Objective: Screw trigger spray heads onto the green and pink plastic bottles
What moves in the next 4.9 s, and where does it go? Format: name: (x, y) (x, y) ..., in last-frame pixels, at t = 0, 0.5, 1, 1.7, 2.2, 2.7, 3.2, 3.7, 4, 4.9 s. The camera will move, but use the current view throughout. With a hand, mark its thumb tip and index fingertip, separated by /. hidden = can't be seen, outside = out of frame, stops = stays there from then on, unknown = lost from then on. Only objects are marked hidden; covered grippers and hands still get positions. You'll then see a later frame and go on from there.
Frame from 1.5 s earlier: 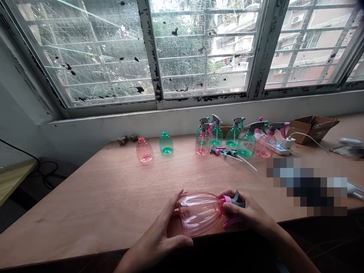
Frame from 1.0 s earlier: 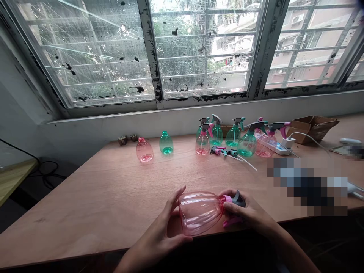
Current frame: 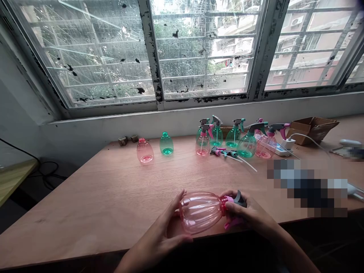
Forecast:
left hand: (190, 238)/(183, 192) (188, 234)/(180, 190) (189, 232)/(180, 188) (190, 237)/(182, 191) (188, 230)/(179, 188) (188, 231)/(179, 189) (188, 233)/(181, 191) (189, 230)/(182, 191) (187, 233)/(180, 191) (189, 235)/(178, 189)
right hand: (224, 203)/(221, 201) (223, 206)/(221, 203) (224, 206)/(221, 204) (225, 206)/(223, 206) (224, 206)/(224, 208) (224, 202)/(223, 204) (226, 199)/(225, 203) (224, 202)/(223, 206) stops

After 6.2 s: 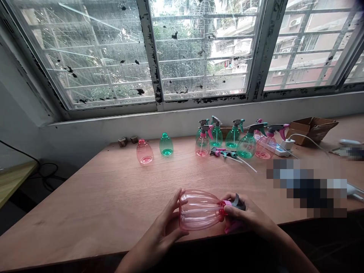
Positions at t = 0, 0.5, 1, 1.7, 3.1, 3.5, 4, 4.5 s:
pink plastic bottle: (200, 210) (201, 210) (201, 211) (201, 211) (202, 214) (194, 202) (249, 146) (261, 149)
pink and grey trigger spray head: (236, 205) (236, 205) (236, 205) (236, 205) (234, 210) (229, 192) (303, 144) (278, 132)
left hand: (187, 232)/(180, 191) (187, 234)/(178, 190) (187, 233)/(178, 191) (187, 236)/(178, 192) (188, 233)/(184, 196) (186, 225)/(175, 189) (186, 229)/(182, 193) (186, 230)/(184, 194)
right hand: (223, 208)/(222, 209) (223, 208)/(222, 209) (224, 207)/(222, 209) (224, 206)/(221, 207) (227, 187)/(217, 199) (226, 195)/(221, 195) (296, 147)/(307, 139) (276, 133)/(281, 130)

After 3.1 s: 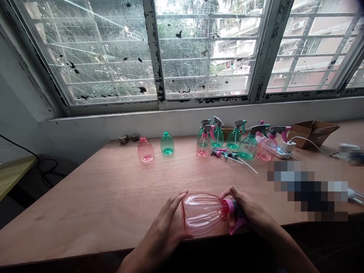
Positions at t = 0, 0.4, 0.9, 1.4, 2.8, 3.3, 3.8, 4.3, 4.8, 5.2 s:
pink plastic bottle: (204, 214) (195, 202) (256, 147) (265, 150) (263, 157) stops
pink and grey trigger spray head: (237, 210) (232, 192) (308, 147) (281, 134) (277, 139) stops
pink plastic bottle: (146, 151) (146, 151) (146, 151) (146, 151) (146, 151) (146, 151) (146, 151) (145, 146) (147, 143) (148, 139)
left hand: (190, 232)/(187, 195) (187, 224)/(177, 187) (188, 228)/(184, 192) (187, 229)/(186, 193) (189, 232)/(187, 195) (188, 238)/(187, 198) (149, 147)/(142, 137) (149, 147)/(145, 143) (154, 145)/(150, 137) (156, 140)/(154, 133)
right hand: (229, 187)/(218, 199) (228, 195)/(223, 196) (300, 149)/(311, 141) (279, 135)/(283, 132) unknown

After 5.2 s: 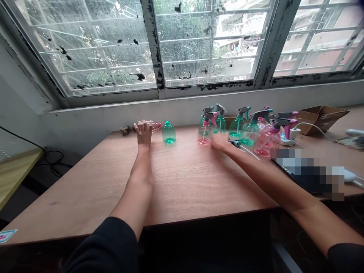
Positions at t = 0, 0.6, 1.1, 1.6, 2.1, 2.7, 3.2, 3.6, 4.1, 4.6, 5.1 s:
pink plastic bottle: (148, 127) (153, 114) (162, 162) (201, 185) (207, 187) (197, 181) (197, 182) (197, 187) (199, 192) (199, 189) (199, 187)
pink and grey trigger spray head: hidden hidden (223, 140) (262, 133) (265, 131) (234, 159) (232, 173) (234, 177) (236, 178) stops
left hand: (156, 129)/(153, 121) (157, 121)/(152, 106) (162, 179)/(155, 151) (201, 203)/(195, 170) (204, 207)/(202, 175) (198, 203)/(185, 167) (187, 188)/(183, 168) (196, 209)/(184, 170) (193, 210)/(181, 174) (189, 208)/(182, 176) (189, 208)/(179, 172)
right hand: (212, 142)/(213, 138) (214, 142)/(215, 139) (221, 145)/(218, 140) (273, 145)/(275, 140) (271, 145)/(278, 143) (228, 169)/(227, 158) (221, 181)/(218, 178) (218, 185)/(220, 184) (219, 187)/(223, 189) (221, 184)/(223, 184) (222, 184)/(222, 182)

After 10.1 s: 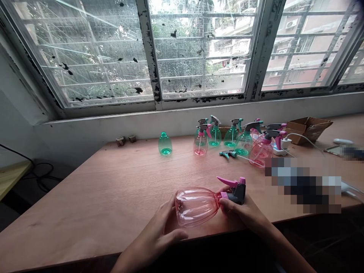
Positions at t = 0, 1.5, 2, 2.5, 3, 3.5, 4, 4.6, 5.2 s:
left hand: (184, 232)/(177, 191) (184, 229)/(175, 187) (183, 231)/(175, 189) (185, 231)/(177, 191) (185, 232)/(178, 191) (185, 231)/(177, 189) (185, 227)/(177, 189) stops
right hand: (220, 198)/(220, 193) (220, 198)/(221, 194) (220, 198)/(220, 193) (220, 197)/(220, 194) (221, 197)/(220, 195) (221, 197)/(220, 196) (221, 196)/(222, 197) (225, 192)/(222, 198) (223, 193)/(221, 195)

